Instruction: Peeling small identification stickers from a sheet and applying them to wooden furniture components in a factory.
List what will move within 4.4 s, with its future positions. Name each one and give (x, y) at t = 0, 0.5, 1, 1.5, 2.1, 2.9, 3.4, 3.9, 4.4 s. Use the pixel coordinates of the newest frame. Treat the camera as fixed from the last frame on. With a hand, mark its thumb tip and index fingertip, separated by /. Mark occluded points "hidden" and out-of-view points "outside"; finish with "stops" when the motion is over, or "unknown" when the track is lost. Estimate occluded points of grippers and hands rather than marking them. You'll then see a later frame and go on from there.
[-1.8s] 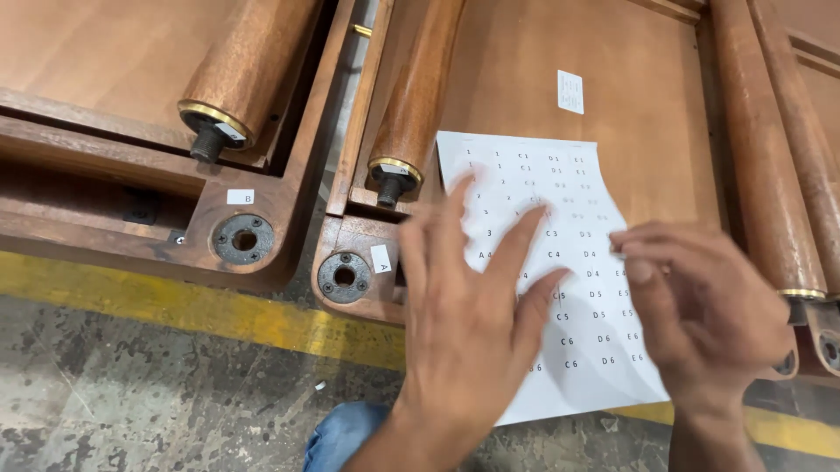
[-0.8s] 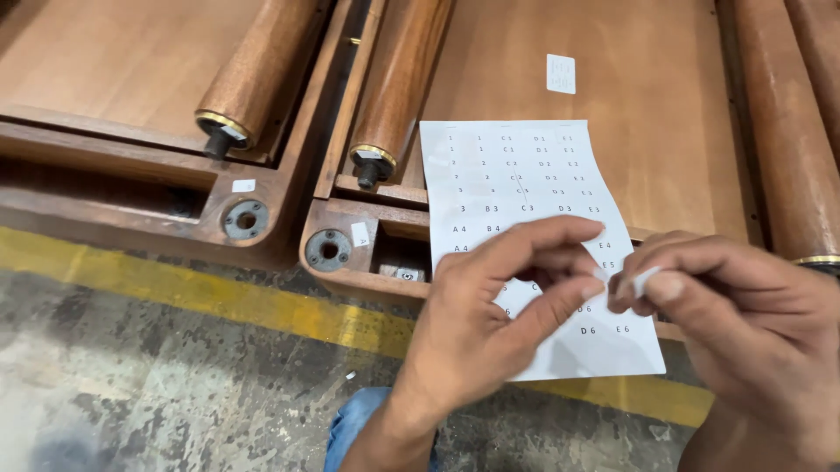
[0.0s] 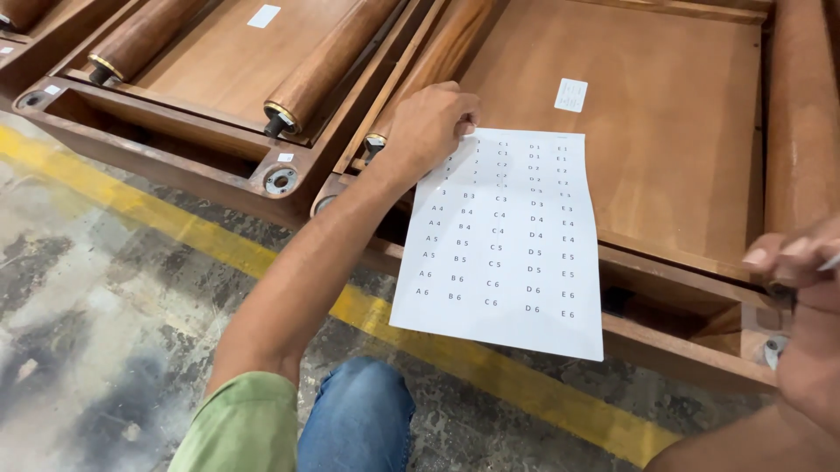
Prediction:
small white letter sticker: (789, 229) (810, 235) (832, 241) (818, 236) (816, 226) (820, 218) stops
thin white sticker scrap: hidden hidden (508, 141) hidden hidden (482, 108) hidden hidden hidden
left hand: (465, 123)/(466, 123) (475, 125)/(484, 124) (509, 139)/(505, 142) (474, 105)/(479, 95) (478, 111)/(485, 105) (480, 113)/(491, 100) (473, 110)/(479, 97) (467, 129)/(471, 121) (455, 116)/(467, 114)

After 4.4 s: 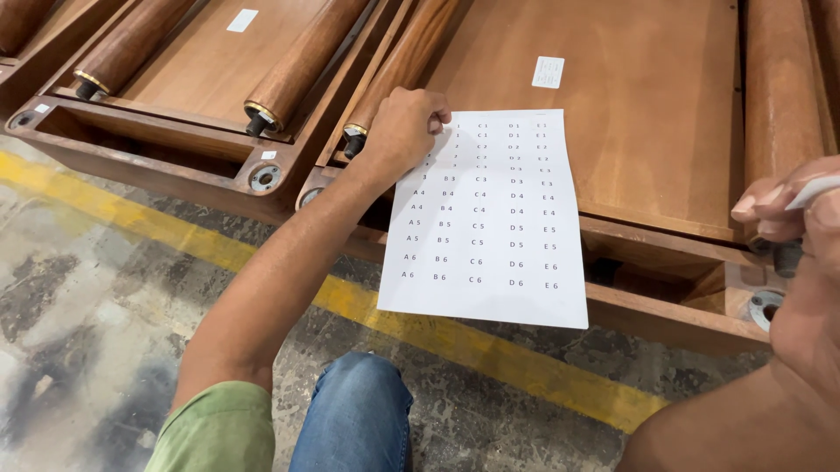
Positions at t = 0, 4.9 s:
small white letter sticker: (812, 191) outside
left hand: (432, 122)/(444, 119) outside/(697, 467)
right hand: (823, 222)/(778, 242) outside

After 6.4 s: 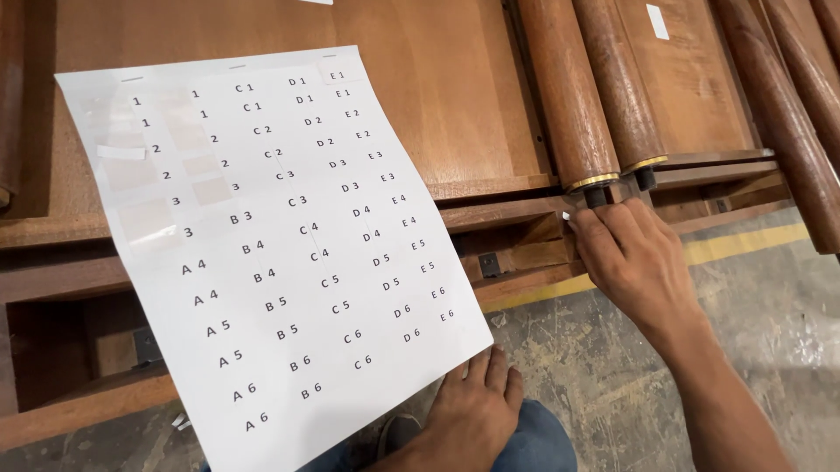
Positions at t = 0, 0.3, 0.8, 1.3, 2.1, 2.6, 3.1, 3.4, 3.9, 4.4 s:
small white letter sticker: (566, 215) (573, 217) (574, 214) (579, 217) (586, 222) (586, 218) (588, 215) (595, 221) stops
left hand: (494, 414)/(507, 365) (502, 418)/(517, 366) (511, 405)/(521, 367) (507, 409)/(518, 369) (496, 417)/(520, 365) (499, 410)/(517, 368) (501, 424)/(523, 373) (495, 420)/(521, 370) (473, 420)/(512, 366) (550, 381)/(508, 328)
right hand: (584, 229)/(581, 216) (592, 234)/(584, 215) (616, 254)/(580, 210) (622, 263)/(576, 207) (634, 275)/(597, 214) (626, 282)/(600, 218) (626, 276)/(591, 219) (653, 279)/(616, 235) (772, 403)/(767, 362) (645, 332)/(618, 296)

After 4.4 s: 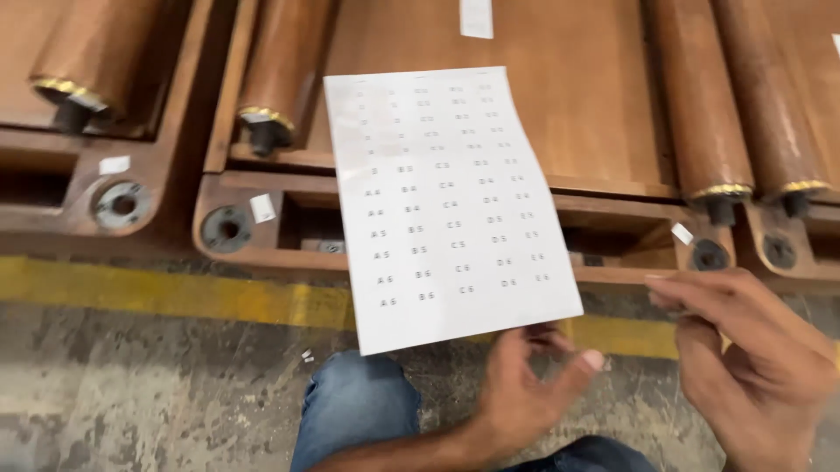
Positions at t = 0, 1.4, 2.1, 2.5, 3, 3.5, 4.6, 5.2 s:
white printed sticker sheet: (446, 203) (585, 144) (562, 184) (547, 190) (533, 193) (533, 180) (535, 177) (540, 180)
left hand: (602, 367)/(568, 320) (539, 160)/(532, 115) (528, 173)/(531, 111) (526, 168)/(528, 116) (507, 170)/(523, 136) (509, 170)/(525, 132) (509, 172)/(528, 133) (520, 173)/(532, 132)
right hand: (705, 319)/(673, 274) (680, 224)/(716, 163) (559, 167)/(572, 121) (550, 167)/(555, 125) (542, 165)/(544, 131) (552, 159)/(556, 128) (555, 166)/(558, 130) (559, 176)/(563, 150)

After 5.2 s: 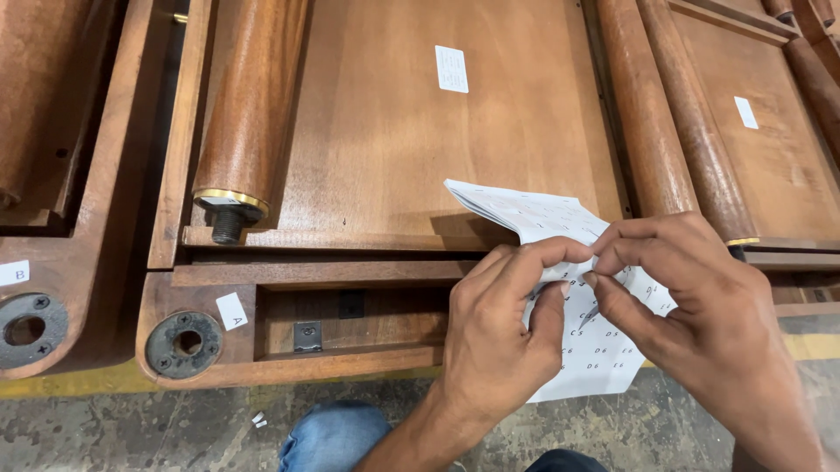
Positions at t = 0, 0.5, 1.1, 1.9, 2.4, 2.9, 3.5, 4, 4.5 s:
white printed sticker sheet: (577, 286) (575, 281) (569, 284) (563, 280) (570, 285) (570, 283) (567, 274) (568, 267) (569, 264)
left hand: (561, 286)/(579, 250) (561, 290)/(581, 241) (551, 286)/(552, 231) (557, 288)/(556, 241) (566, 302)/(554, 243) (563, 293)/(539, 231) (568, 294)/(542, 270) (572, 309)/(559, 265) (569, 310)/(553, 256)
right hand: (599, 284)/(604, 257) (602, 288)/(592, 275) (596, 300)/(586, 265) (590, 294)/(587, 268) (597, 288)/(596, 262) (593, 293)/(590, 267) (592, 312)/(591, 282) (605, 336)/(595, 289) (600, 337)/(596, 299)

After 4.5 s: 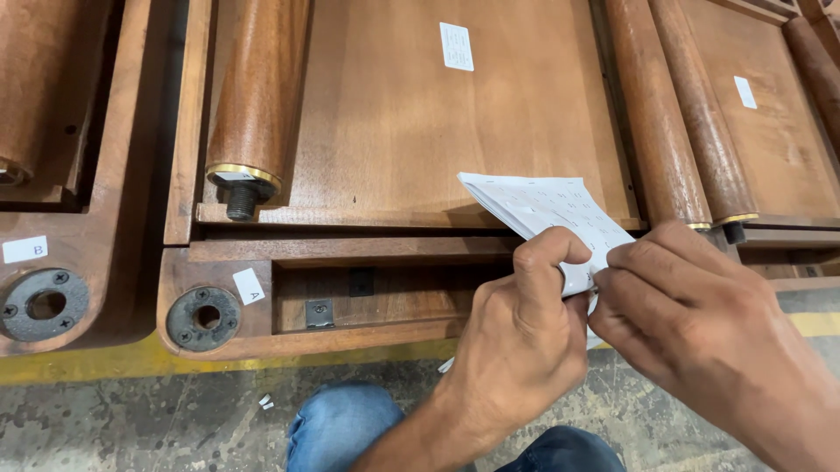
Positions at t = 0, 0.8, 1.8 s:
small white letter sticker: hidden (604, 266) (597, 234)
left hand: (577, 295)/(564, 242) (581, 285)/(557, 227) (566, 277)/(564, 187)
right hand: (607, 322)/(604, 284) (616, 292)/(615, 267) (618, 249)/(603, 228)

